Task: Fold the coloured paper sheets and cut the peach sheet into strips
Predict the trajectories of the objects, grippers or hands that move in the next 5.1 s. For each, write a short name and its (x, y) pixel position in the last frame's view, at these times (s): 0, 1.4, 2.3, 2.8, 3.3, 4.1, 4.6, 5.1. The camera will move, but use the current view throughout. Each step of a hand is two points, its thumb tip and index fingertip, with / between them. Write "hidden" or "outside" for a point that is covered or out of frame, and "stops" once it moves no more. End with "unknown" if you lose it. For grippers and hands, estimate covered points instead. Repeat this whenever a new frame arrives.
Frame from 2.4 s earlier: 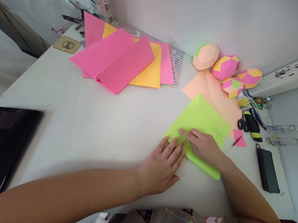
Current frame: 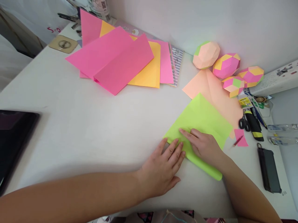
lime green paper sheet: (201, 127) (205, 132) (207, 135) (205, 134) (208, 135) (209, 139) (211, 140) (192, 153)
left hand: (182, 179)/(185, 153) (180, 180)/(182, 151) (169, 138)/(166, 141) (165, 137)/(173, 126) (161, 136)/(173, 125) (162, 137)/(173, 125) (165, 141)/(174, 129) (174, 185)/(161, 172)
right hand: (193, 139)/(180, 130) (192, 139)/(179, 130) (191, 141)/(178, 131) (190, 141)/(178, 130) (193, 149)/(191, 136) (172, 151)/(166, 143) (219, 169)/(225, 156) (225, 180)/(229, 169)

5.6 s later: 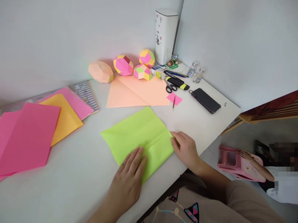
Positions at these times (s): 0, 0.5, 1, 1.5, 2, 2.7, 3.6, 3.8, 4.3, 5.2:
lime green paper sheet: (141, 139) (135, 139) stops
left hand: (137, 174)/(146, 160) (148, 174)/(146, 160) (151, 179)/(156, 157) (150, 176)/(154, 159) (155, 176)/(162, 158) (155, 176)/(162, 157) unknown
right hand: (174, 138)/(168, 134) (173, 137)/(169, 133) (172, 135)/(168, 133) (170, 135)/(167, 134) (171, 135)/(168, 132) (171, 136)/(170, 133) (169, 134)/(169, 135) (167, 137)/(169, 133) (169, 141)/(175, 135) (174, 140)/(177, 139)

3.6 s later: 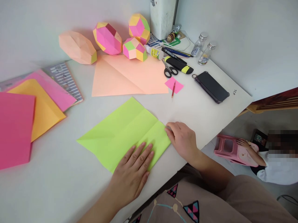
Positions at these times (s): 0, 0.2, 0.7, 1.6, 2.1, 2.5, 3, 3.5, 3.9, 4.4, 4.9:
lime green paper sheet: (127, 133) (127, 133) (127, 133) (127, 134) (127, 134) (127, 134) (128, 135) (128, 134) (124, 133) (123, 133) (122, 126)
right hand: (167, 128)/(168, 128) (165, 131)/(168, 126) (167, 135)/(173, 129) (173, 134)/(176, 133) (174, 137)/(175, 131) (176, 134)/(179, 125) (159, 150)/(163, 133) (172, 135)/(179, 119) (147, 148)/(148, 134) (130, 165)/(129, 143) (166, 131)/(158, 125)

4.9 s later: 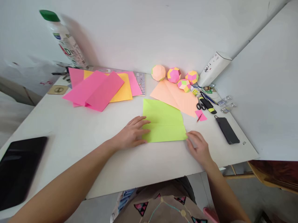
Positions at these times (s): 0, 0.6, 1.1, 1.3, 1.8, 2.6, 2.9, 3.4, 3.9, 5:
lime green paper sheet: (164, 123) (154, 120) (157, 117) (157, 117) (162, 121) (164, 119) (166, 118) (167, 115) (162, 122) (159, 130)
left hand: (147, 141)/(150, 133) (143, 136)/(150, 129) (143, 137)/(150, 128) (142, 137)/(151, 128) (141, 137)/(151, 128) (148, 138)/(151, 129) (143, 130)/(149, 125) (129, 118)/(124, 127) (120, 110)/(119, 114) (136, 119)/(131, 115)
right hand: (189, 140)/(186, 133) (150, 141)/(146, 141) (157, 141)/(153, 141) (165, 142)/(161, 141) (188, 144)/(182, 142) (174, 116)/(172, 118) (180, 117)/(178, 118) (178, 119)/(176, 118) (171, 128)/(169, 126) (171, 131)/(167, 127)

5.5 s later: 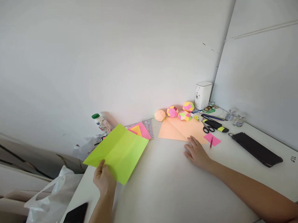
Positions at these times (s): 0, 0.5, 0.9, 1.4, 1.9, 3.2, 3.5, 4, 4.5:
peach paper sheet: (182, 130) (181, 129) (176, 133) (182, 128) (176, 145) (163, 152) (164, 152) (152, 139) (159, 142)
right hand: (186, 151)/(185, 149) (187, 149)/(186, 141) (185, 154)/(179, 147) (187, 149)/(186, 136) (182, 176)/(170, 167) (146, 222)/(138, 187) outside/(140, 211) (152, 162)/(154, 148) outside

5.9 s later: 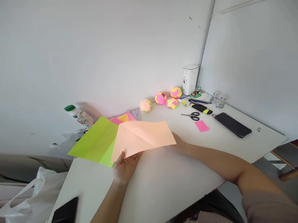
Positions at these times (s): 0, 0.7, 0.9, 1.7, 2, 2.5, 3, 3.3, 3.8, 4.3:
peach paper sheet: (142, 136) (158, 149) (158, 147) (158, 147) (159, 147) (156, 148) (200, 75) (165, 142) (164, 155) (163, 146)
left hand: (125, 150)/(132, 141) (134, 149)/(136, 143) (136, 150)/(136, 143) (136, 150)/(135, 144) (133, 149)/(135, 143) (130, 147)/(137, 142) (134, 148)/(139, 145) (140, 153)/(136, 145) (159, 171)/(160, 162) (146, 160)/(149, 151)
right hand: (162, 141)/(158, 140) (195, 118)/(191, 118) (189, 121)/(186, 122) (179, 134)/(181, 130) (180, 133)/(184, 132) (175, 139)/(178, 137) (196, 123)/(197, 126) (170, 160)/(169, 162) (181, 181)/(176, 179) (174, 156)/(183, 153)

